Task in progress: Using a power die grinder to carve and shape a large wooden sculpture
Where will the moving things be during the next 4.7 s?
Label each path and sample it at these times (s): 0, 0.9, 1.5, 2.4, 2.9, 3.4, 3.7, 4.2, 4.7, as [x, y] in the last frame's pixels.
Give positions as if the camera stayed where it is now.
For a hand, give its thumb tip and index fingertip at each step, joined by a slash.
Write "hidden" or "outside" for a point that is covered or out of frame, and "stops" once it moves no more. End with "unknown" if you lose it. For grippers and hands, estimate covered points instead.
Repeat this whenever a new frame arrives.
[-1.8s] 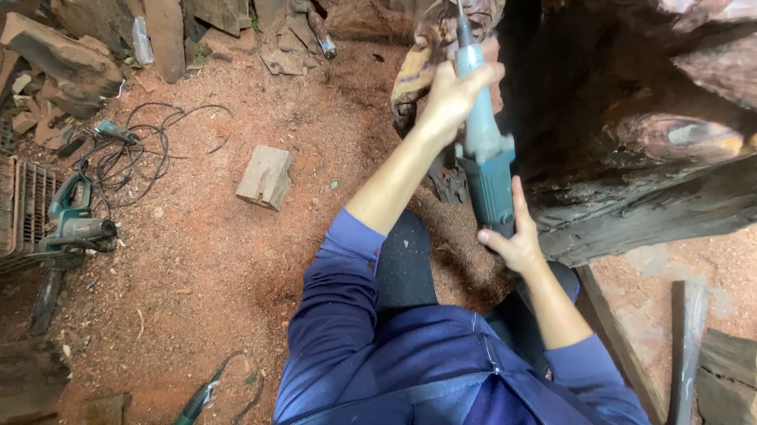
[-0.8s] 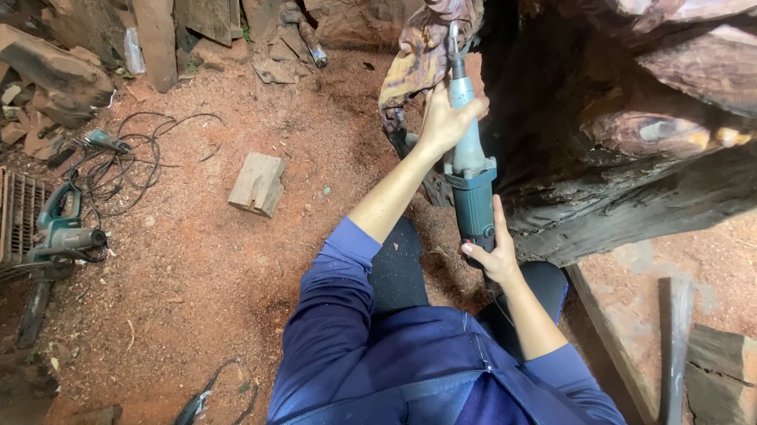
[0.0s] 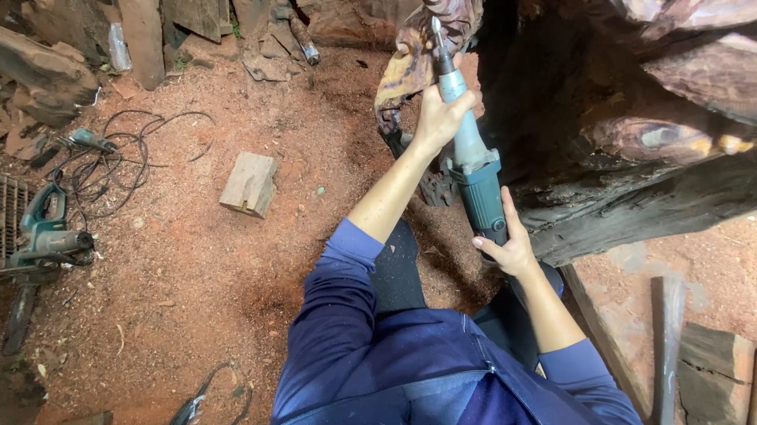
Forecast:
teal and silver die grinder: [473, 162] [481, 162] [480, 166] [483, 164] [485, 162] [498, 167] [495, 163] stops
left hand: [472, 97]/[459, 53] [488, 96]/[481, 99] [491, 97]/[484, 101] [495, 99]/[481, 103] [497, 102]/[484, 100] [523, 96]/[500, 83] [507, 102]/[490, 92] [509, 92]/[486, 86] [511, 98]/[489, 92]
right hand: [477, 244]/[504, 189] [477, 242]/[507, 189] [475, 239]/[506, 185] [479, 236]/[507, 183] [482, 235]/[511, 182] [490, 242]/[523, 187] [491, 240]/[522, 184] [491, 231]/[517, 177] [493, 235]/[514, 179]

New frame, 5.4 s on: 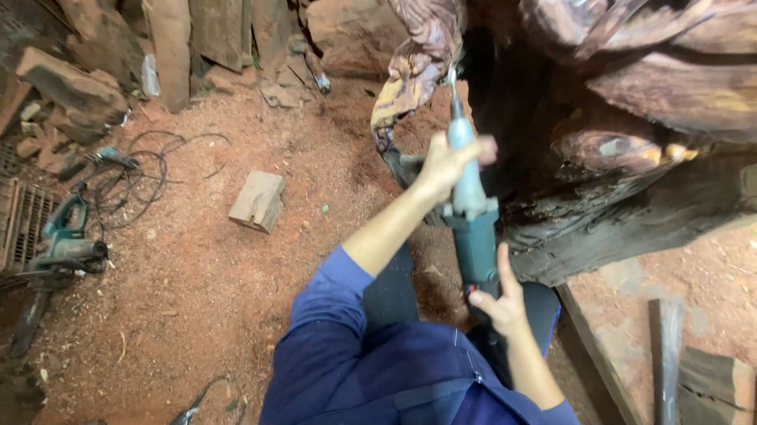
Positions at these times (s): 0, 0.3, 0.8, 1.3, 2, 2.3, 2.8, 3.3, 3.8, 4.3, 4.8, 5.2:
teal and silver die grinder: [471, 209] [485, 178] [478, 159] [478, 157] [477, 154] [475, 153] [477, 156] [473, 158] [472, 153] [476, 152] [468, 229] [452, 245]
left hand: [486, 145]/[485, 142] [486, 110]/[473, 106] [471, 91]/[461, 100] [472, 87]/[461, 97] [471, 86]/[462, 95] [469, 85]/[462, 95] [471, 86]/[463, 91] [474, 89]/[463, 96] [473, 82]/[466, 84] [471, 82]/[465, 90] [494, 170]/[492, 163] [466, 208]/[472, 205]
right hand: [471, 300]/[501, 246] [493, 272]/[521, 216] [492, 252]/[514, 196] [494, 249]/[514, 192] [492, 245]/[511, 189] [489, 244]/[510, 188] [493, 246]/[511, 190] [482, 247]/[506, 194] [484, 243]/[504, 188] [488, 243]/[508, 187] [442, 302]/[488, 258] [440, 309]/[471, 271]

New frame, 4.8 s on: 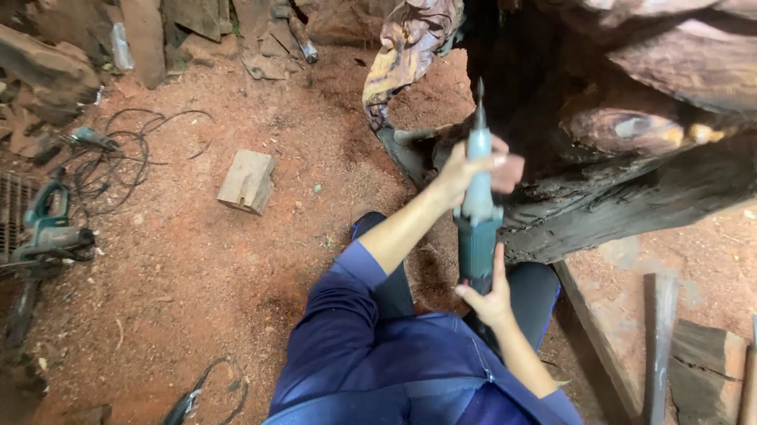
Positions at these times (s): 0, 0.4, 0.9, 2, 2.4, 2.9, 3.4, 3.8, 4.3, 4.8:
teal and silver die grinder: [478, 214] [458, 227] [459, 234] [440, 208] [444, 202] [446, 189] [442, 198] [433, 202] [444, 204] [452, 204]
left hand: [508, 152]/[504, 142] [473, 188]/[479, 184] [470, 189]/[476, 187] [440, 141]/[450, 132] [436, 137]/[443, 131] [423, 128]/[429, 128] [431, 130]/[442, 125] [433, 130]/[443, 127] [448, 131]/[457, 125] [467, 141]/[449, 129]
right hand: [451, 287]/[497, 241] [447, 292]/[478, 252] [445, 300]/[469, 262] [440, 286]/[473, 224] [448, 277]/[473, 214] [468, 262]/[478, 194] [450, 277]/[473, 208] [431, 285]/[464, 219] [438, 287]/[474, 224] [444, 272]/[470, 218]

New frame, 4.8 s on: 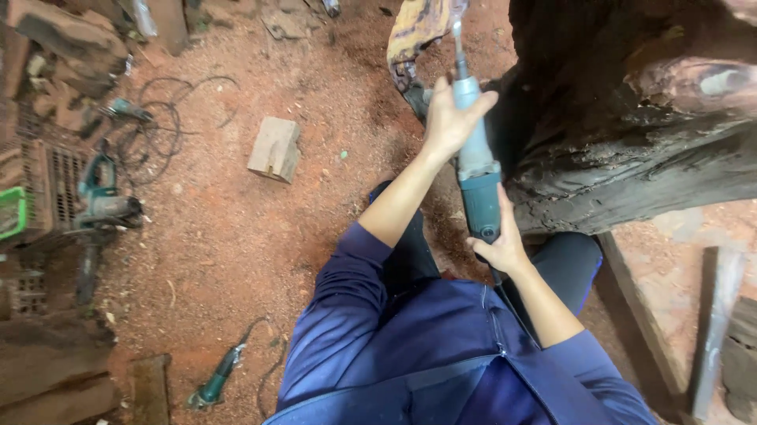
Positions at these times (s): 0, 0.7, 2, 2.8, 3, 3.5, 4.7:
teal and silver die grinder: [478, 170] [480, 172] [484, 165] [465, 155] [462, 149] [460, 146] [456, 151]
left hand: [496, 98]/[476, 85] [500, 99]/[486, 97] [487, 74]/[501, 64] [489, 66]/[483, 58] [487, 63]/[477, 55] [489, 63]/[480, 53] [481, 71]/[471, 43]
right hand: [468, 242]/[498, 184] [464, 243]/[491, 189] [498, 261]/[519, 186] [456, 255]/[487, 180] [451, 247]/[479, 177] [448, 244]/[477, 175] [443, 246]/[473, 177]

